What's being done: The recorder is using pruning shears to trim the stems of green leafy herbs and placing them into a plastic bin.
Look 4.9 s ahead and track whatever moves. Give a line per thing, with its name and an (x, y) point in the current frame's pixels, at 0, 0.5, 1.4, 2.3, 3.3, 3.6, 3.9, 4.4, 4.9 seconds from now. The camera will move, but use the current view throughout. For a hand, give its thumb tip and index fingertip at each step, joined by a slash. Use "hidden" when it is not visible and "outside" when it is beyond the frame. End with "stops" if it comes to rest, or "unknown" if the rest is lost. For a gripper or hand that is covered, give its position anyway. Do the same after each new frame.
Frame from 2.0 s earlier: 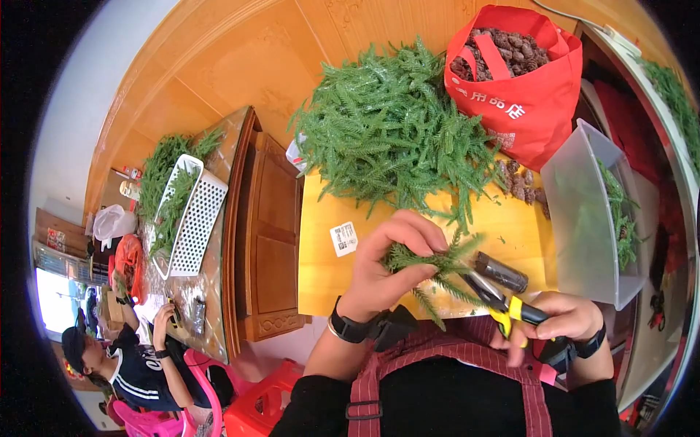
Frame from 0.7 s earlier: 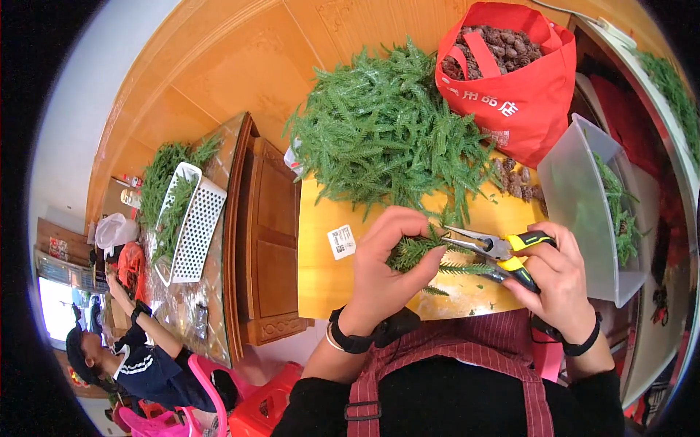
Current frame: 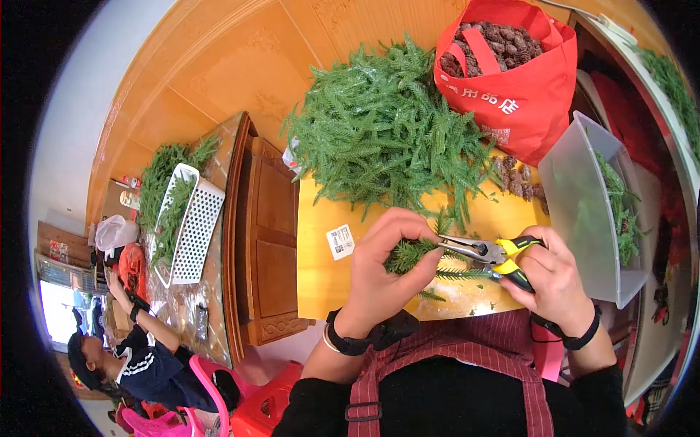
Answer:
yellow and black needle-nose pliers: (499, 255) (498, 256) (497, 260) (497, 267) (499, 264) (495, 272) (492, 276) stops
green fir sprig with pine cone: (422, 257) (421, 256) (424, 262) (426, 264) (425, 259) (419, 277) (413, 286) (411, 292) (414, 293)
left hand: (433, 253)/(429, 241) (432, 252)/(428, 242) (435, 263)/(435, 250) (439, 269)/(440, 260) (436, 268)/(424, 241) (437, 285)/(436, 249) (429, 298)/(441, 265) (423, 300)/(436, 278) (427, 304)/(441, 279)
right hand: (509, 284)/(524, 269) (502, 282)/(521, 274) (500, 293)/(515, 272) (499, 298)/(518, 283) (501, 300)/(508, 273) (498, 300)/(512, 280) (496, 302)/(511, 280) (495, 303)/(516, 285) (495, 307)/(517, 285)

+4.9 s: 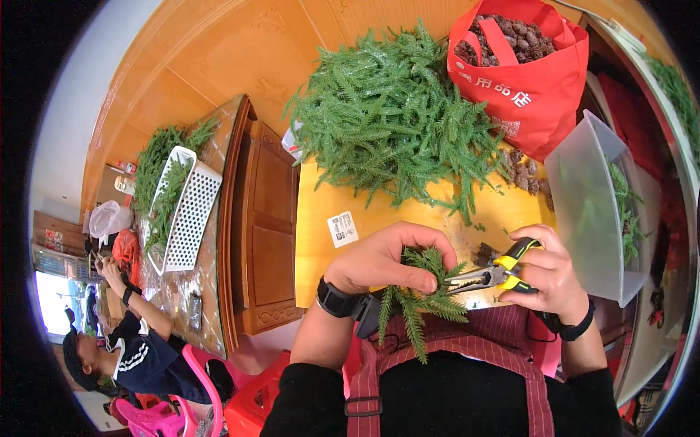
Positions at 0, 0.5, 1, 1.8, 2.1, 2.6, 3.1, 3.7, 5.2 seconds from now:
yellow and black needle-nose pliers: (500, 274) (499, 276) (499, 279) (511, 257) (517, 249) (501, 261) (499, 262) (496, 264) (527, 231)
green fir sprig with pine cone: (423, 283) (423, 285) (424, 283) (438, 246) (434, 238) (440, 228) (443, 222) (438, 220) (446, 244)
left hand: (437, 295)/(450, 269) (441, 299)/(452, 272) (439, 298)/(450, 271) (447, 259)/(450, 234) (450, 246)/(445, 228) (449, 239)/(442, 229) (441, 239)/(453, 238) (439, 242)/(459, 239) (458, 246)/(453, 227)
right hand: (501, 300)/(523, 279) (500, 299)/(520, 279) (502, 298)/(522, 283) (505, 293)/(517, 270) (507, 288)/(512, 264) (495, 297)/(506, 277) (490, 296)/(505, 275) (485, 296)/(499, 276) (504, 282)/(514, 252)

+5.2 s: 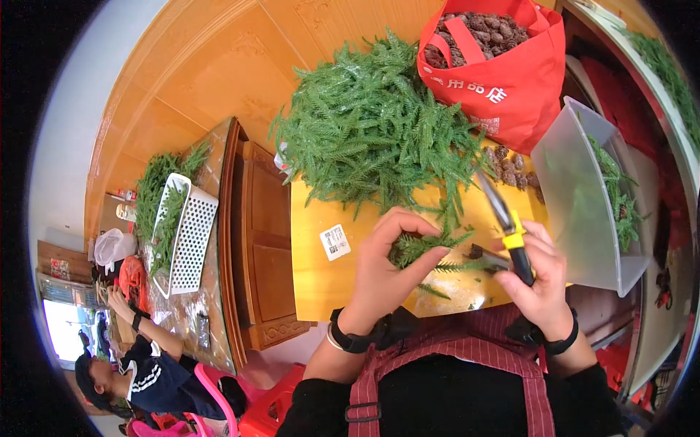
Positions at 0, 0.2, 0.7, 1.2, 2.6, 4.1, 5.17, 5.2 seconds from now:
yellow and black needle-nose pliers: (511, 229) (508, 204) (484, 192) (482, 191) (481, 188) (510, 217) hidden hidden
green fir sprig with pine cone: (427, 250) (437, 257) (448, 244) (447, 245) (625, 189) (619, 205) stops
green fir sprig: hidden hidden hidden hidden hidden (442, 201) (433, 131) (434, 129)
left hand: (440, 251)/(432, 233) (450, 260)/(442, 246) (449, 262)/(452, 251) (452, 260)/(452, 249) (657, 175)/(643, 153) (442, 211)/(436, 206) (434, 138)/(428, 96) (436, 140)/(432, 97)
right hand: (491, 283)/(499, 252) (478, 255)/(487, 231) (471, 247)/(484, 253) (473, 248)/(489, 252) (510, 264)/(515, 252) (511, 230)/(516, 210) (456, 134)/(454, 114) (457, 137)/(456, 116)

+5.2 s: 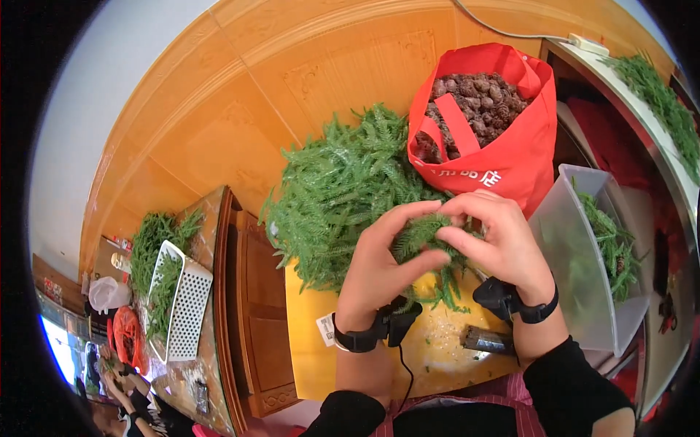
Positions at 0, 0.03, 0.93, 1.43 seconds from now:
left hand: (425, 240)/(418, 193) (428, 242)/(423, 194) (430, 236)/(427, 217) (429, 237)/(426, 221)
right hand: (449, 235)/(447, 213) (450, 239)/(448, 215) (455, 227)/(463, 192) (461, 229)/(467, 216)

